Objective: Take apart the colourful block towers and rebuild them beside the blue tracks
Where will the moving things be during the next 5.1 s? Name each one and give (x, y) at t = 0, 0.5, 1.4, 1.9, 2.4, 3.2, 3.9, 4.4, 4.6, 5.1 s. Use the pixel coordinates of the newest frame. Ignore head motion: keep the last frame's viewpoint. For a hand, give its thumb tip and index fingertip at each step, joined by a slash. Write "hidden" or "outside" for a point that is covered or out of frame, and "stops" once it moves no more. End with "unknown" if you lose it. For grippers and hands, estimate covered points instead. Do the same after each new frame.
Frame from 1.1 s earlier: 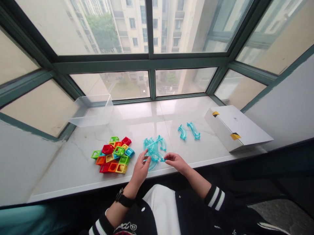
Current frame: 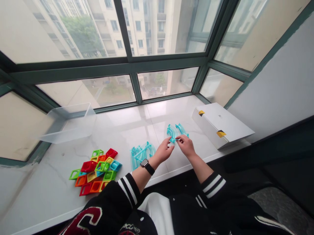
left hand: (174, 145)/(172, 137) (173, 144)/(171, 136) (173, 145)/(170, 136) (157, 147)/(155, 137) (131, 170)/(130, 162) (129, 171)/(128, 163) (133, 172)/(133, 164) (137, 159)/(135, 150) (138, 158)/(136, 149) (133, 158)/(131, 151)
right hand: (177, 140)/(175, 140) (176, 140)/(174, 139) (175, 140)/(173, 138) (177, 147)/(178, 140) (174, 142)/(177, 141) (175, 141)/(176, 141) (173, 151)/(173, 149) (158, 161)/(156, 152) (156, 161)/(153, 153) (156, 162)/(153, 155)

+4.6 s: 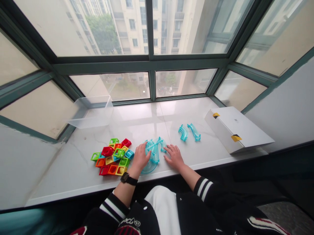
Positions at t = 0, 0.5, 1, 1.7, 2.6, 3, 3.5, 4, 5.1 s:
straight blue track: (155, 144) (151, 143) (149, 139) (156, 143) (167, 140) (168, 141) (174, 139) (172, 138) (171, 136)
left hand: (149, 150)/(148, 142) (146, 149)/(144, 142) (145, 148)/(141, 143) (150, 152)/(149, 145) (162, 159)/(165, 150) (165, 162)/(168, 152) (165, 160)/(167, 153) (173, 156)/(174, 149) (175, 154)/(174, 145)
right hand: (165, 156)/(163, 148) (165, 157)/(163, 150) (164, 160)/(160, 151) (166, 156)/(163, 147) (168, 153)/(165, 150) (172, 152)/(168, 150) (177, 148)/(173, 146) (177, 147)/(174, 142) (177, 148)/(174, 142)

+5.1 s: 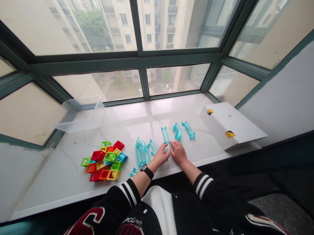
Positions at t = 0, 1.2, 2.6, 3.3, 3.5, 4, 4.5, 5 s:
left hand: (170, 153)/(168, 145) (171, 152)/(168, 144) (171, 154)/(169, 146) (137, 160)/(137, 154) (130, 163)/(130, 158) (132, 164)/(131, 159) (138, 168)/(136, 158) (139, 166)/(139, 159)

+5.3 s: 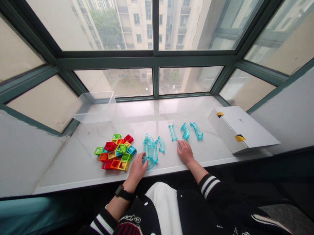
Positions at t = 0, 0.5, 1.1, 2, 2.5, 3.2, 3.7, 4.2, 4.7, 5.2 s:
straight blue track: (147, 150) (146, 148) (144, 147) (140, 140) (142, 144) (152, 148) (154, 154) (148, 145) stops
straight blue track: (147, 151) (146, 149) (145, 147) (140, 140) (144, 140) (156, 141) (156, 142) (156, 143) (157, 142) (159, 141)
left hand: (146, 159)/(146, 154) (145, 158)/(147, 155) (143, 157)/(145, 153) (139, 156)/(140, 152) (142, 157)/(144, 154) (148, 162)/(151, 159) (146, 165)/(149, 164) (145, 162)/(147, 158) (145, 161)/(146, 156) (146, 160)/(147, 155)
right hand: (179, 147)/(176, 140) (179, 147)/(176, 140) (179, 146)/(176, 140) (179, 146)/(177, 140) (179, 146)/(177, 140) (155, 143)/(157, 133) (156, 142)/(156, 139) (153, 143)/(157, 143) (156, 145)/(158, 148) (160, 143)/(161, 147)

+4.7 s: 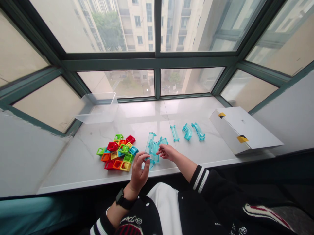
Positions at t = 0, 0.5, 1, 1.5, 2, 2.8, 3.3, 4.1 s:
straight blue track: (150, 145) (150, 145) (158, 144) (158, 145) (154, 144) (170, 135) (174, 131) (173, 131)
left hand: (147, 161)/(149, 157) (149, 160)/(150, 155) (152, 158)/(152, 157) (160, 162)/(156, 154) (152, 156)/(151, 151) (169, 146)/(168, 141) (177, 144)/(177, 137) (180, 144)/(177, 136)
right hand: (158, 145)/(160, 149) (162, 144)/(163, 147) (160, 153)/(157, 152) (158, 154)/(159, 154) (159, 159)/(156, 154) (175, 147)/(172, 145) (183, 141)/(179, 138) (179, 140)/(176, 136)

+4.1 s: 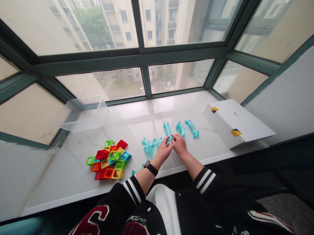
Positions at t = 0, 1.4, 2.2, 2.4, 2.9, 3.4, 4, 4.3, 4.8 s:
long curved blue track: hidden hidden hidden hidden hidden (140, 174) (143, 172) (142, 172) (138, 165)
left hand: (174, 145)/(171, 136) (175, 146)/(171, 138) (174, 147)/(170, 138) (174, 147)/(171, 138) (175, 148)/(170, 139) (138, 157)/(137, 151) (143, 176)/(147, 164) (142, 175)/(148, 165) (142, 167)/(141, 158)
right hand: (174, 139)/(170, 136) (172, 141)/(169, 136) (172, 144)/(169, 139) (172, 144)/(169, 139) (172, 146)/(170, 139) (174, 152)/(170, 148) stops

